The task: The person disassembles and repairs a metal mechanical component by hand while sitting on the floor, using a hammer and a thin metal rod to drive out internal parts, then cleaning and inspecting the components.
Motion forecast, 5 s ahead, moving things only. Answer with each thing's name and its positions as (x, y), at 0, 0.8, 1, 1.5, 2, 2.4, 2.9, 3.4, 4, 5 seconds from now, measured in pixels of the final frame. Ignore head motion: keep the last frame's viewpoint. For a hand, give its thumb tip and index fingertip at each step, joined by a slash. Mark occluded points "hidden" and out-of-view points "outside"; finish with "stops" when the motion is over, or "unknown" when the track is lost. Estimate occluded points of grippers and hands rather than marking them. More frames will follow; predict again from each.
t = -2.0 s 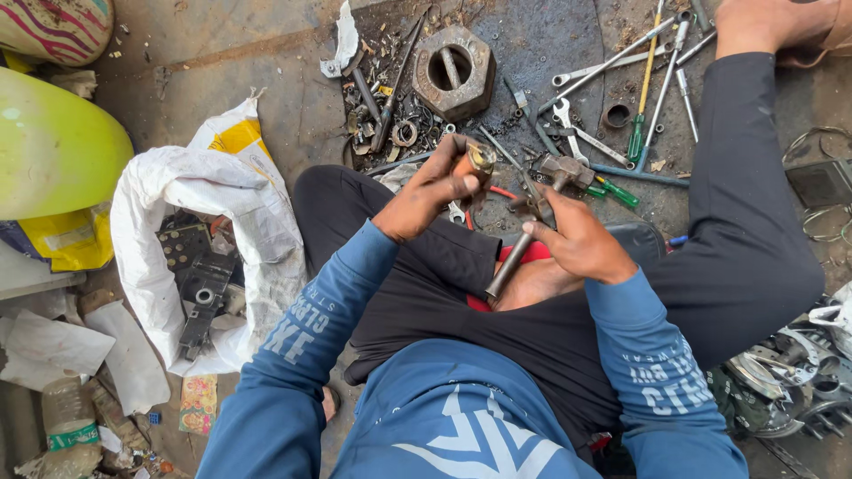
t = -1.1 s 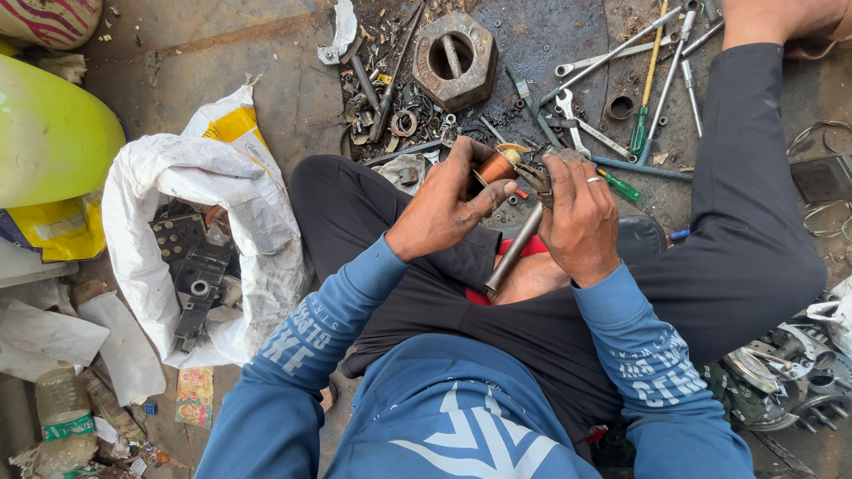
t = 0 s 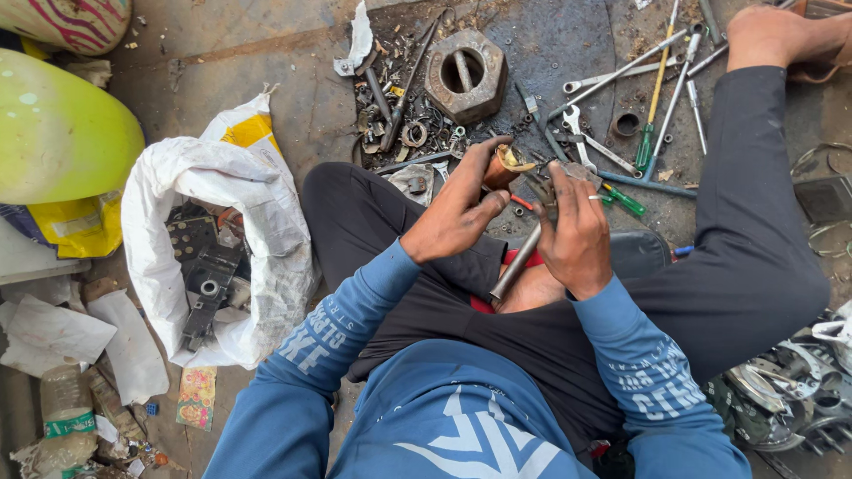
copper wire coil on a spool: (502, 166) (499, 170) (505, 176) (508, 187) (514, 186) (499, 178) (500, 167) (520, 174) (506, 152) (501, 158)
metal pliers: (543, 190) (546, 190) (545, 188) (545, 190) (544, 188) (534, 192) (523, 202) (531, 222) (602, 181) (540, 186)
left hand: (507, 197)/(507, 138) (516, 199)/(491, 150) (522, 200)/(494, 155) (531, 210)/(499, 174) (528, 208)/(500, 178) (517, 184)/(494, 164) (482, 136)/(493, 157) (517, 140)/(530, 166) (503, 147)/(511, 139) (502, 167)/(501, 141)
right hand: (539, 207)/(554, 162) (545, 204)/(563, 158) (541, 204)/(562, 159) (553, 205)/(567, 155) (544, 208)/(561, 166) (528, 201)/(542, 181) (502, 212)/(514, 198) (530, 248)/(522, 257) (582, 189)/(581, 169) (548, 206)/(553, 159)

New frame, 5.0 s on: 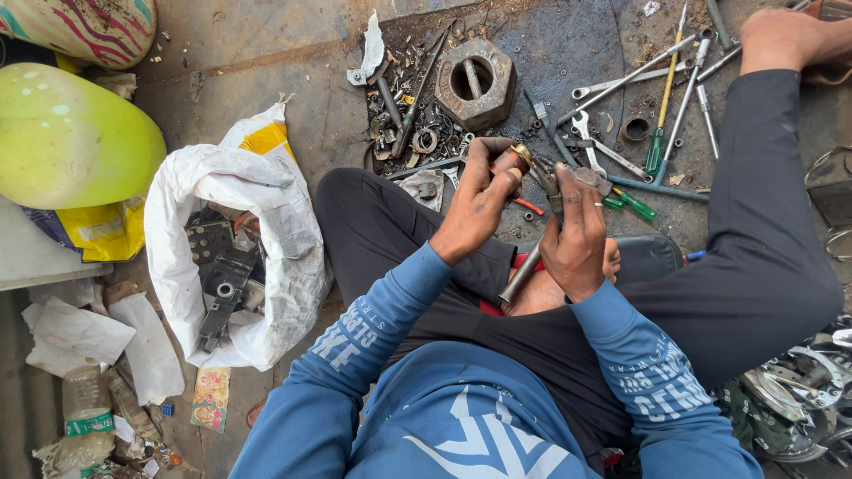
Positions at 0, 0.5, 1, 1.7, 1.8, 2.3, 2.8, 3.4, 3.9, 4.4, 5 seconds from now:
copper wire coil on a spool: (511, 162) (513, 166) (511, 166) (536, 186) (555, 206) (519, 164) (511, 170) (515, 182) (519, 186) (515, 188) (511, 191)
metal pliers: (550, 190) (547, 188) (541, 195) (499, 271) (494, 287) (547, 216) (546, 208) (546, 209) (547, 207) (538, 218) (541, 201)
left hand: (512, 171)/(512, 146) (520, 180)/(507, 148) (518, 171)/(504, 156) (534, 145)/(550, 167) (555, 157)/(572, 186) (520, 182)/(530, 137) (513, 197)/(514, 137) (519, 202)/(514, 161) (523, 204)/(520, 165) (520, 211)/(522, 157) (524, 197)/(509, 194)
right hand: (559, 211)/(563, 163) (562, 210)/(558, 165) (522, 209)/(543, 188) (495, 300)/(494, 284) (500, 318)/(496, 306) (528, 245)/(522, 210) (533, 221)/(536, 189) (534, 222)/(542, 184) (544, 225)/(552, 181) (514, 225)/(531, 211) (547, 210)/(554, 197)

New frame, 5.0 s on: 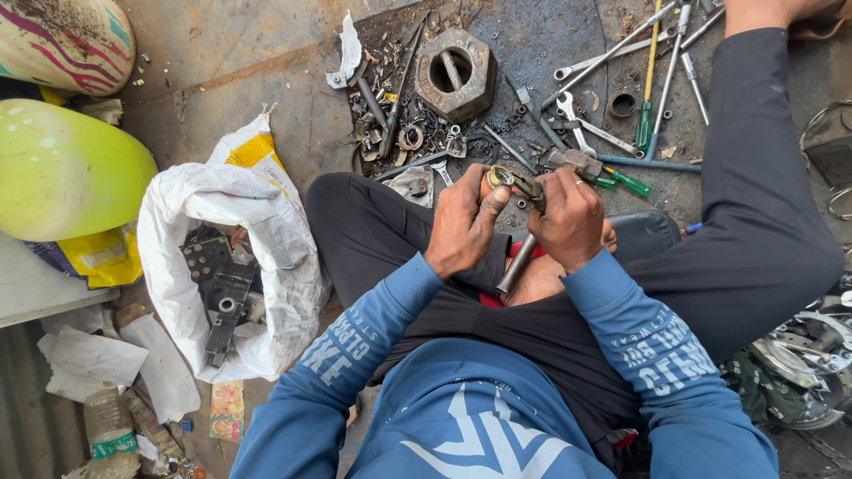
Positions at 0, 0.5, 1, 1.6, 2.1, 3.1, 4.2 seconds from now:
copper wire coil on a spool: (495, 182) (492, 192) (488, 179) (493, 195) (478, 184) (485, 181) (498, 176)
metal pliers: (528, 189) (528, 190) (530, 200) (527, 193) (506, 215) (525, 196) (534, 188)
left hand: (507, 188)/(494, 186) (472, 172)/(506, 191) (476, 187)/(498, 174) (474, 167)/(497, 195) (460, 160)/(480, 182) (503, 188)/(507, 173) (506, 189)/(498, 162)
right hand: (536, 197)/(541, 183) (534, 195)/(539, 181) (516, 212)/(517, 177) (545, 208)/(532, 169) (494, 233)/(498, 214) (523, 212)/(528, 177) (547, 205)/(548, 164)

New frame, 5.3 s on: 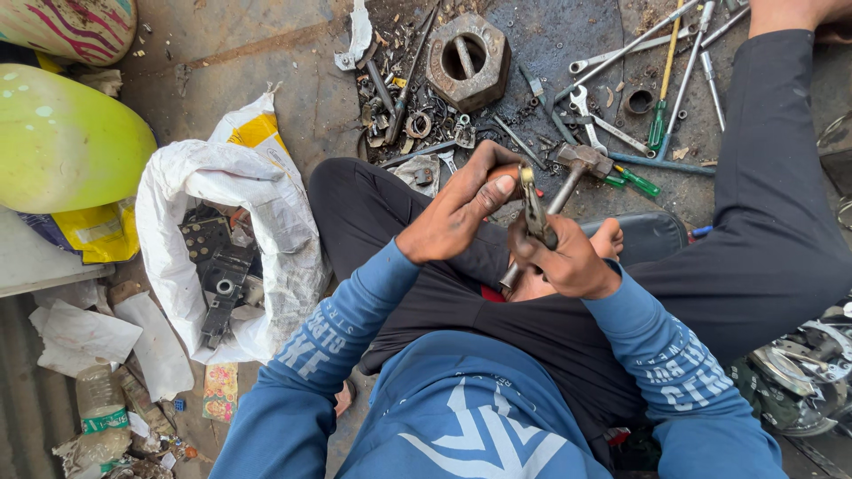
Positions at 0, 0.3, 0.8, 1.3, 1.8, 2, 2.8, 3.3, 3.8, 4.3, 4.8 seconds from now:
copper wire coil on a spool: (510, 178) (540, 195) (478, 147) (494, 149) (502, 149) (502, 150) (512, 142) (520, 151) (508, 158) (494, 165) (508, 150)
metal pliers: (535, 217) (515, 278) (585, 164) (538, 205) (540, 180) (543, 179) (547, 187) (548, 192) (555, 262) (556, 216) (586, 169)
left hand: (510, 178)/(520, 169) (524, 182)/(550, 185) (472, 160)/(487, 130) (490, 157)/(500, 129) (513, 167)/(495, 125) (516, 167)/(492, 124) (517, 151)/(513, 116) (515, 136)/(516, 128) (524, 196)/(517, 171) (481, 132)/(484, 134) (487, 147)/(513, 135)
right hand: (519, 245)/(520, 247) (537, 306)/(521, 303) (554, 194)/(557, 159) (532, 220)/(529, 170) (553, 211)/(548, 151) (545, 205)/(549, 152) (535, 228)/(536, 226) (549, 230)/(538, 230) (572, 271)/(558, 287) (536, 240)/(530, 202) (564, 196)/(564, 182)

